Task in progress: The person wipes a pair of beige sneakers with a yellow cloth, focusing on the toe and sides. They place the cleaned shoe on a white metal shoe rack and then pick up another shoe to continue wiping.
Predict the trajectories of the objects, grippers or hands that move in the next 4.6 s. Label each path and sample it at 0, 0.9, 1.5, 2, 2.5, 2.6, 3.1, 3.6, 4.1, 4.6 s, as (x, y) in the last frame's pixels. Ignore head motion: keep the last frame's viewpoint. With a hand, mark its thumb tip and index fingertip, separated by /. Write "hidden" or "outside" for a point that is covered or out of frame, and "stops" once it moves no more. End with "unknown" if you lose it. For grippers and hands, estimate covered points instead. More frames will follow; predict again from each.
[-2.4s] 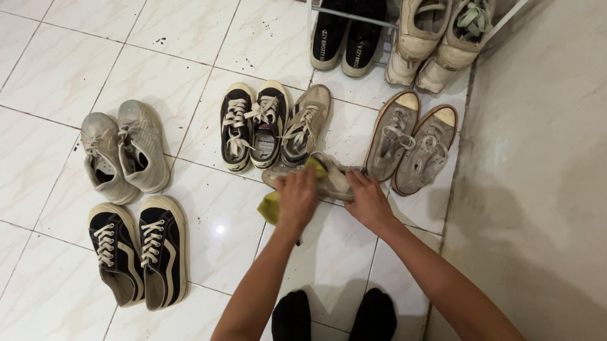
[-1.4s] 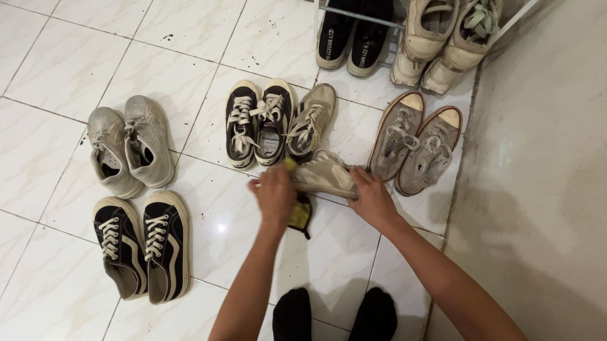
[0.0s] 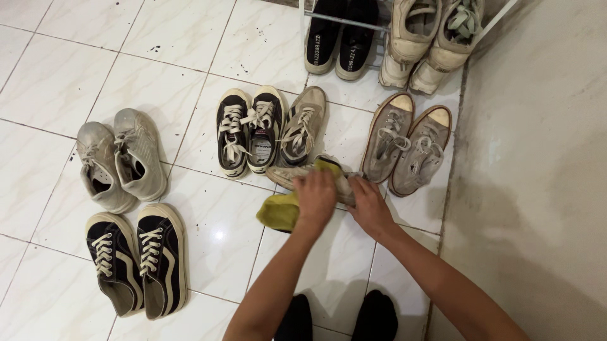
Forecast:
beige sneaker: (313, 180) (309, 180) (309, 198) (308, 201) (323, 209) (324, 210) (328, 226) (328, 229) (316, 194) (317, 194)
yellow cloth with dark backing: (292, 201) (296, 206) (299, 203) (298, 204) (294, 201) (294, 202) (316, 194) (324, 208) (277, 181) (233, 206)
left hand: (326, 183)/(326, 171) (333, 194)/(334, 177) (292, 195)/(290, 186) (289, 194)/(290, 188) (325, 202)/(298, 184) (334, 215)/(302, 184) (313, 209)/(314, 188) (314, 220)/(328, 204) (272, 186)/(283, 171) (256, 173)/(251, 167)
right hand: (348, 208)/(350, 179) (349, 207)/(352, 178) (324, 195)/(323, 187) (324, 195)/(319, 193) (329, 195)/(328, 188) (332, 190)/(328, 188) (337, 192)/(334, 190) (359, 199)/(344, 187) (357, 185)/(352, 170) (362, 195)/(358, 181)

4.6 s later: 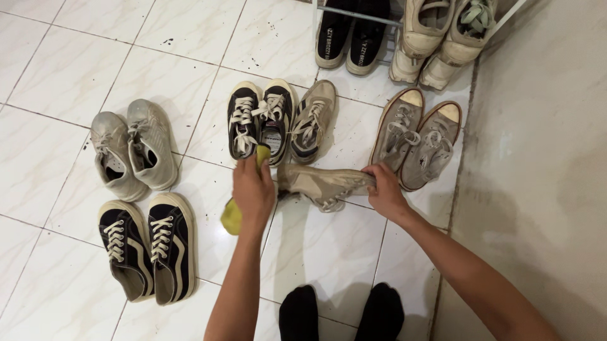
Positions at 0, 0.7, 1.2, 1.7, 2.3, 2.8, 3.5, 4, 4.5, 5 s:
yellow cloth with dark backing: (242, 194) (273, 202) (284, 203) (303, 207) (300, 195) (305, 191) (315, 186) (306, 190) (297, 186) (286, 193)
left hand: (265, 162)/(260, 155) (315, 173)/(314, 170) (285, 181)/(284, 169) (348, 184)/(348, 170) (305, 170)/(295, 162) (327, 173)/(321, 158) (319, 172)/(311, 160) (291, 174)/(288, 177) (312, 185)/(300, 165) (319, 180)/(317, 172)
right hand: (370, 186)/(366, 172) (357, 185)/(352, 170) (354, 186)/(354, 170) (357, 181)/(356, 169) (350, 186)/(358, 162) (332, 173)/(335, 166) (339, 174)/(342, 170) (340, 174)/(341, 171) (351, 182)/(347, 164) (361, 190)/(348, 167)

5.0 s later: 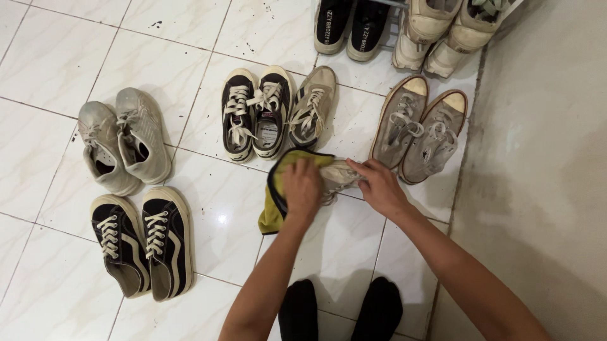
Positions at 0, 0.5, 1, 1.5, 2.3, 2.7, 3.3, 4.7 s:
yellow cloth with dark backing: (283, 186) (300, 184) (294, 181) (291, 187) (285, 185) (306, 191) (281, 183) (295, 184)
left hand: (317, 173)/(315, 165) (331, 173)/(329, 156) (303, 164)/(300, 160) (323, 171)/(324, 167) (306, 166)/(306, 158) (353, 176)/(352, 166) (299, 165)/(304, 151) (319, 175)/(326, 161)
right hand: (360, 184)/(347, 159) (353, 187)/(349, 166) (354, 187)/(354, 163) (360, 187)/(356, 164) (362, 185)/(357, 164) (364, 183)/(370, 171) stops

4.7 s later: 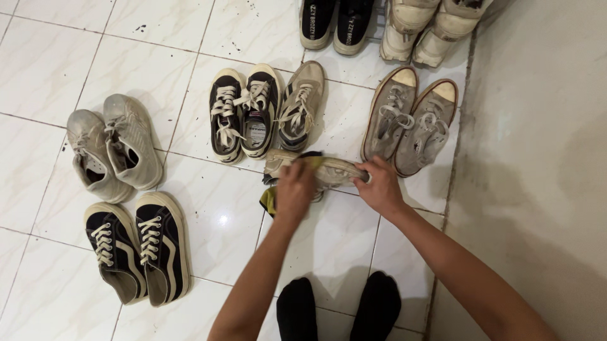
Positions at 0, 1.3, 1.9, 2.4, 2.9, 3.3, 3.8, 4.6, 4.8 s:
beige sneaker: (321, 173) (319, 175) (316, 175) (310, 176) (314, 178) (308, 175) (311, 177) stops
yellow cloth with dark backing: (286, 186) (284, 196) (285, 193) (290, 197) (281, 193) (285, 199) (274, 196) (289, 188) (283, 192)
left hand: (310, 175)/(316, 160) (268, 168)/(271, 161) (304, 173)/(307, 162) (324, 173)/(326, 165) (273, 169)/(275, 168) (321, 174)/(324, 166) (264, 164)/(265, 161) (289, 172)/(289, 166) (274, 166)/(274, 166)
right hand: (353, 181)/(358, 166) (352, 180)/(358, 168) (350, 182)/(355, 171) (350, 182)/(355, 171) (351, 183)/(355, 171) (351, 183)/(350, 168) (347, 183)/(342, 163) stops

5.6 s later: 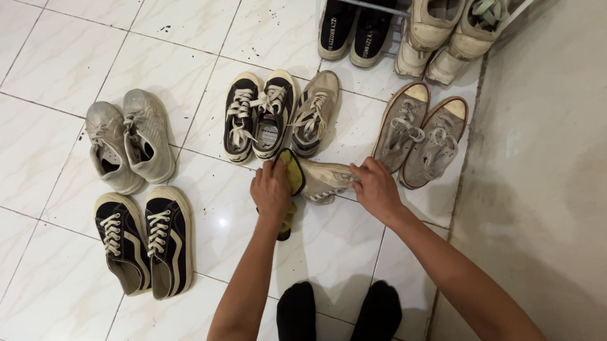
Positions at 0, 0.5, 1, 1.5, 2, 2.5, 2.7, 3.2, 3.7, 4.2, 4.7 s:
yellow cloth with dark backing: (288, 188) (293, 200) (282, 197) (291, 200) (274, 201) (282, 199) (287, 202) (297, 199) (287, 200) (309, 188) (288, 184)
left hand: (282, 173)/(283, 164) (339, 177)/(339, 168) (287, 166)/(288, 160) (326, 174)/(323, 171) (302, 172)/(302, 164) (305, 177)/(307, 165) (279, 164)/(276, 162) (338, 180)/(338, 171) (292, 166)/(295, 157) (325, 186)/(308, 165) (274, 173)/(270, 172)

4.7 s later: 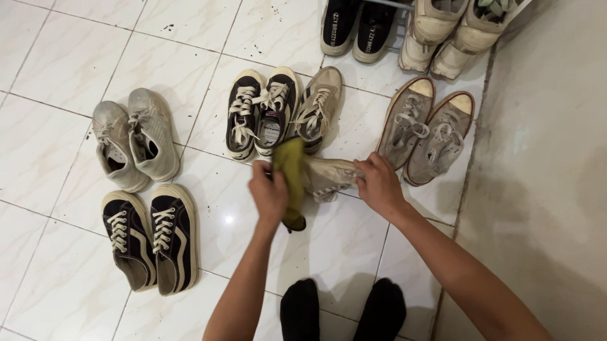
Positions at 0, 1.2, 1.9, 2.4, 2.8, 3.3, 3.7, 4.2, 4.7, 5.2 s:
beige sneaker: (325, 176) (317, 171) (312, 170) (323, 175) (317, 171) (324, 176) (315, 177) (346, 180) (347, 173) (348, 155)
yellow cloth with dark backing: (289, 180) (297, 193) (300, 190) (290, 187) (292, 195) (295, 195) (291, 198) (307, 174) (304, 151) (303, 166)
left hand: (275, 168)/(271, 168) (332, 182)/(335, 160) (341, 178)/(344, 165) (288, 178)/(286, 165) (325, 179)/(324, 161) (284, 177)/(282, 164) (266, 178)/(270, 176) (297, 151)/(304, 143) (294, 139)/(300, 132) (339, 153)/(336, 134)
right hand: (357, 180)/(355, 163) (359, 180)/(355, 162) (358, 180)/(358, 169) (357, 179)/(354, 162) (358, 179)/(355, 161) (358, 181)/(356, 163) (345, 188)/(347, 173) (355, 168)/(359, 157) (359, 176)/(358, 137) (345, 167)/(358, 126)

